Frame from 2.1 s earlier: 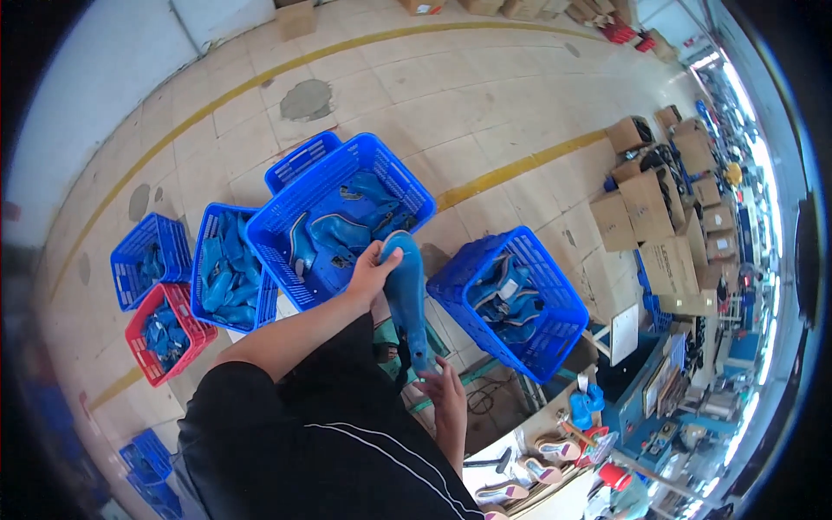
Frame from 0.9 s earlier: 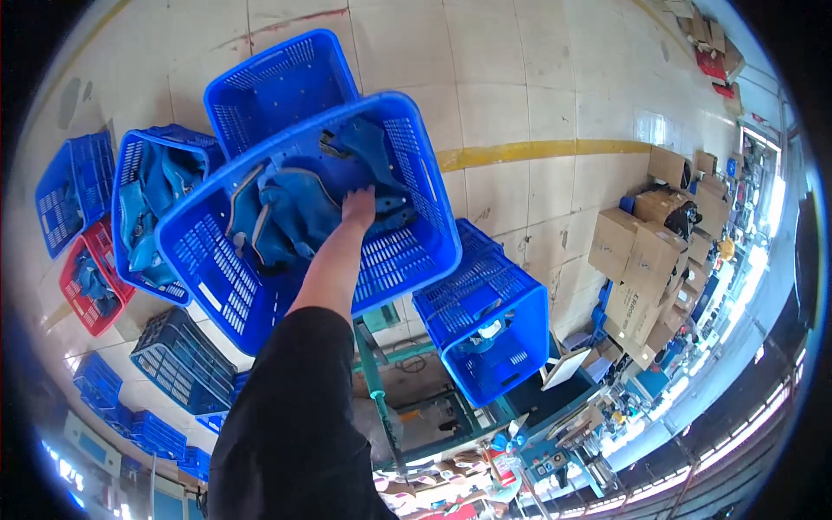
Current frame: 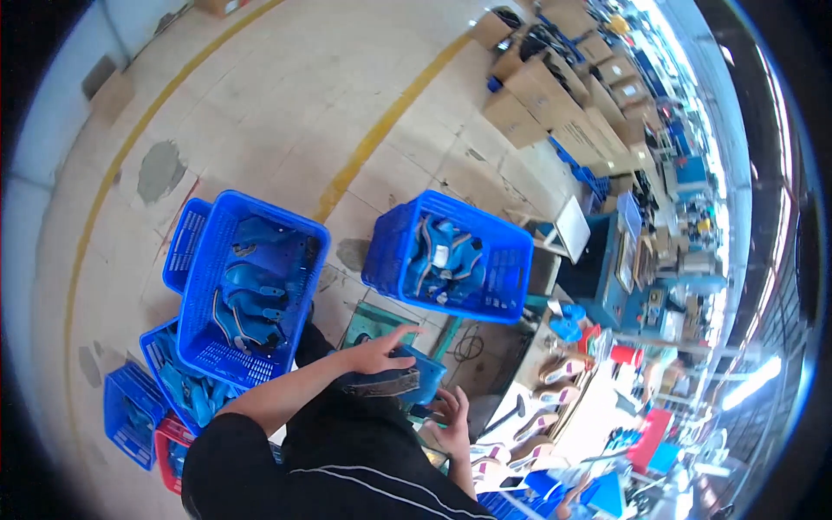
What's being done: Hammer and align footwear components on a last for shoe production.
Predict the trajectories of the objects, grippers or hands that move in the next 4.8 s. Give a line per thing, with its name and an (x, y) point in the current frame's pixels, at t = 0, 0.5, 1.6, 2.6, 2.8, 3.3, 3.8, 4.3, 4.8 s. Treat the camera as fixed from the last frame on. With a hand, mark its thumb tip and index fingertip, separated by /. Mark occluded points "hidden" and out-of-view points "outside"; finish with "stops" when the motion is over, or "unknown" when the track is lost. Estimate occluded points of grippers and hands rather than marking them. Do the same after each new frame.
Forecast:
blue shoe last: (406, 374) (450, 422) (482, 422) (491, 417) (490, 420) (486, 419) (490, 419) (497, 431) (494, 431)
beige insole with metal shank: hidden (484, 471) (484, 471) (484, 471) (484, 471) (487, 469) (522, 447) (496, 421) (493, 422)
left hand: (415, 364)/(423, 332) (446, 402)/(436, 381) (460, 382)/(441, 381) (467, 379)/(458, 374) (469, 381)/(461, 375) (464, 380)/(454, 374) (457, 365)/(452, 376) (460, 376)/(452, 374) (458, 377)/(451, 367)
right hand: (424, 421)/(456, 388) (441, 436)/(449, 420) (484, 421)/(473, 413) (449, 482)/(457, 484) (451, 488)/(460, 489) (460, 464)/(469, 473) (505, 460)/(498, 450) (477, 443)/(494, 426) (474, 443)/(493, 432)

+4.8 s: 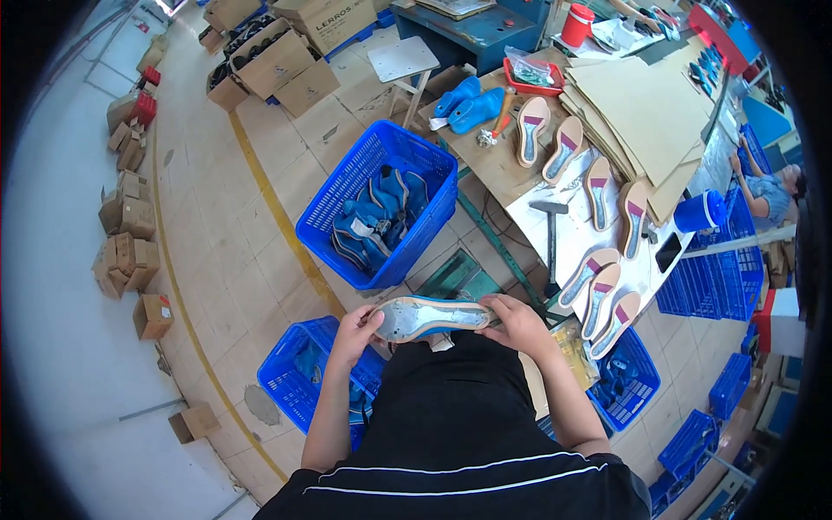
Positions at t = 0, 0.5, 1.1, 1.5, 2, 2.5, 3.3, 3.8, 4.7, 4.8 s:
beige insole with metal shank: (432, 317) (443, 315) (450, 317) stops
left hand: (382, 314)/(385, 308) (406, 346)/(419, 304) (407, 346)/(418, 312) stops
right hand: (482, 332)/(485, 304) (479, 332)/(481, 298) (487, 319)/(481, 304) (488, 317)/(488, 311) (500, 321)/(502, 322) (487, 317)/(494, 308) (453, 356)/(459, 351) (503, 313)/(507, 308) (485, 324)/(485, 322) (485, 322)/(484, 322)

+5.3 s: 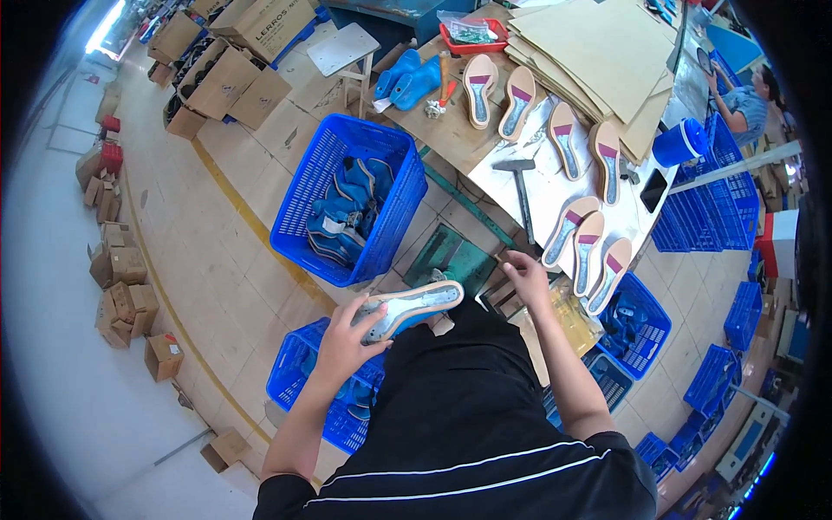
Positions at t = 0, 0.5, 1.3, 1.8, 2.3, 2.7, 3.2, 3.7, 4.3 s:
black-handled hammer: (523, 196) (523, 196) (523, 196) (523, 196) (527, 185) (497, 288) (465, 316) (471, 330) (475, 283)
right hand: (505, 263)/(509, 253) (456, 312)/(451, 278) (461, 286)/(446, 277) (464, 273)/(454, 267) (522, 193)/(537, 188) (492, 309)/(498, 315) (462, 331)/(474, 336) (462, 340)/(475, 341) (454, 304)/(463, 279)

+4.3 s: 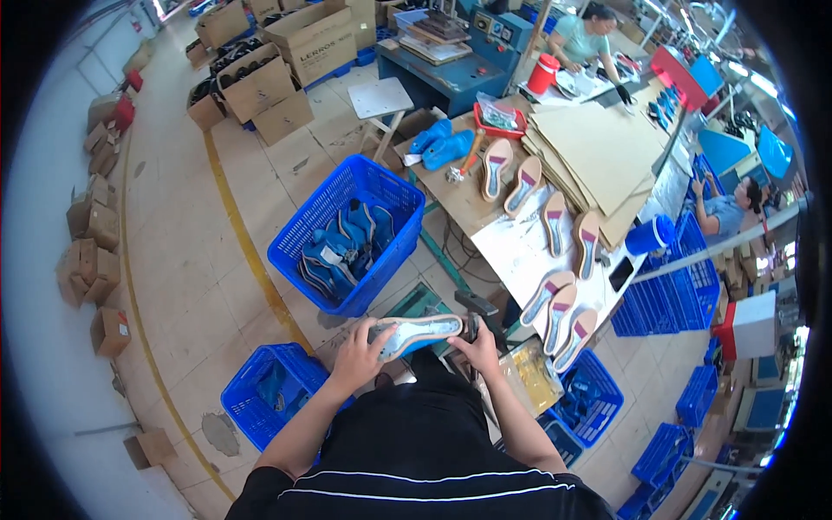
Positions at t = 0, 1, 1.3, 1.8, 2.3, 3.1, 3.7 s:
blue shoe last: (417, 342) (325, 373) (325, 442) (337, 457) (330, 447) hidden hidden
blue shoe last: hidden hidden hidden (298, 370) (298, 370) (295, 372) (279, 404)
beige insole with metal shank: (416, 331) (300, 386) (310, 451) hidden hidden hidden hidden
black-handled hammer: (473, 321) (514, 251) (514, 244) (515, 258) stops
left hand: (383, 352)/(396, 326) (314, 381)/(309, 395) (316, 454)/(322, 469) (327, 472)/(333, 482) (326, 458)/(332, 458) (301, 368)/(301, 370) (264, 395)/(283, 390)
right hand: (450, 338)/(461, 319) (514, 260)/(519, 259) (515, 252)/(524, 248) (518, 285)/(530, 263) (474, 308)/(483, 297) (543, 419)/(544, 397) (502, 401)/(511, 383)

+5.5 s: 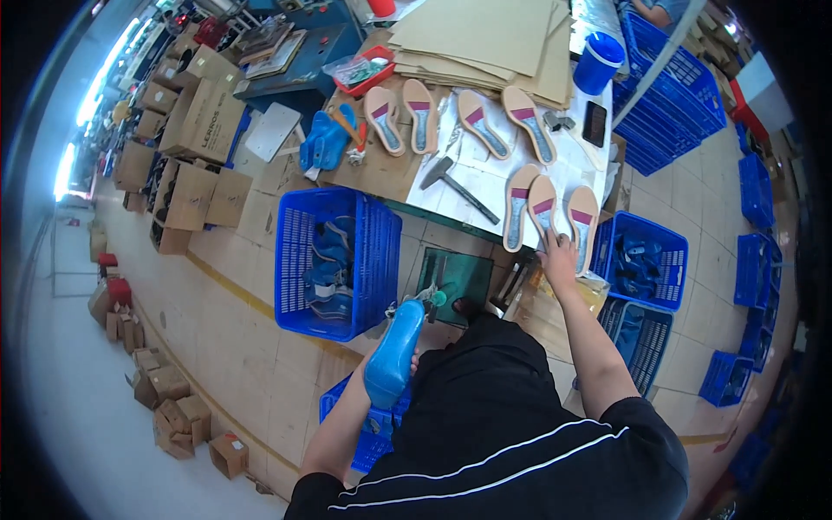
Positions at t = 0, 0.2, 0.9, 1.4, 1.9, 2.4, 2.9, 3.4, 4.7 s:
blue shoe last: (394, 354) (389, 351) (373, 356) (382, 357) stops
beige insole with metal shank: (543, 212) (546, 204) (365, 351) (371, 352) stops
left hand: (393, 337)/(412, 347) (373, 338)/(407, 355) (342, 366)/(352, 358) (346, 373)/(354, 363) (380, 387)/(355, 349) (379, 387)/(357, 351) (381, 385)/(372, 359) stops
right hand: (540, 254)/(549, 232) (551, 245)/(551, 226) (401, 337)/(391, 318) (416, 333)/(391, 311) (420, 332)/(398, 306) (419, 308)/(406, 303) stops

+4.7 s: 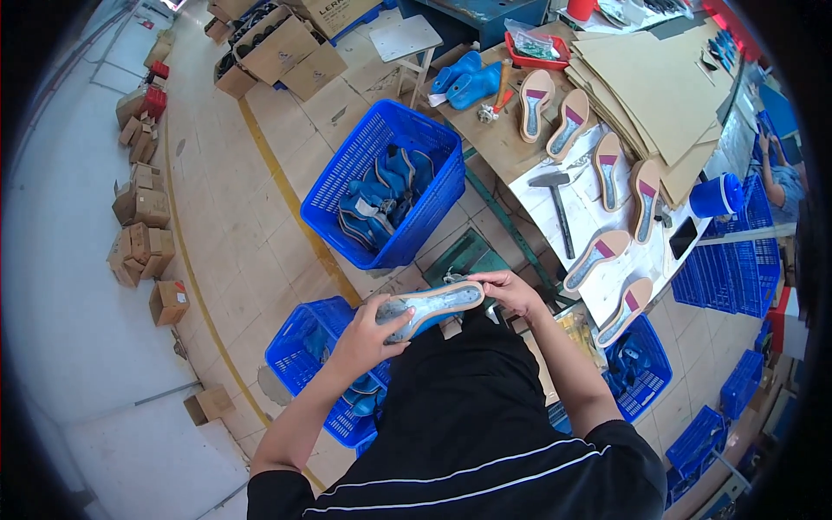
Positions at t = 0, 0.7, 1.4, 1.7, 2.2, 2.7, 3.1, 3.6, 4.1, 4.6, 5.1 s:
blue shoe last: (429, 316) (426, 316) (421, 317) (431, 316) (431, 314) (435, 314) (436, 314) (433, 321) (334, 384) (381, 401) (362, 401)
black-handled hammer: (560, 211) (560, 211) (552, 199) (567, 204) (481, 315) (605, 411) (521, 314) (503, 256) (374, 312) (392, 314) (497, 319)
left hand: (405, 346)/(416, 315) (404, 344)/(415, 312) (395, 348)/(409, 316) (407, 348)/(420, 316) (404, 347)/(414, 314) (406, 346)/(417, 313) (406, 343)/(414, 311) (397, 345)/(385, 320) (335, 412)/(326, 404) (369, 420)/(373, 421) (346, 341)/(344, 346)
right hand: (480, 287)/(466, 277) (484, 284)/(465, 267) (550, 214)/(568, 208) (562, 211)/(573, 211) (482, 326)/(495, 329) (585, 406)/(568, 385) (510, 318)/(517, 320) (489, 277)/(503, 267) (385, 307)/(395, 311) (398, 315)/(414, 325) (499, 335)/(512, 343)

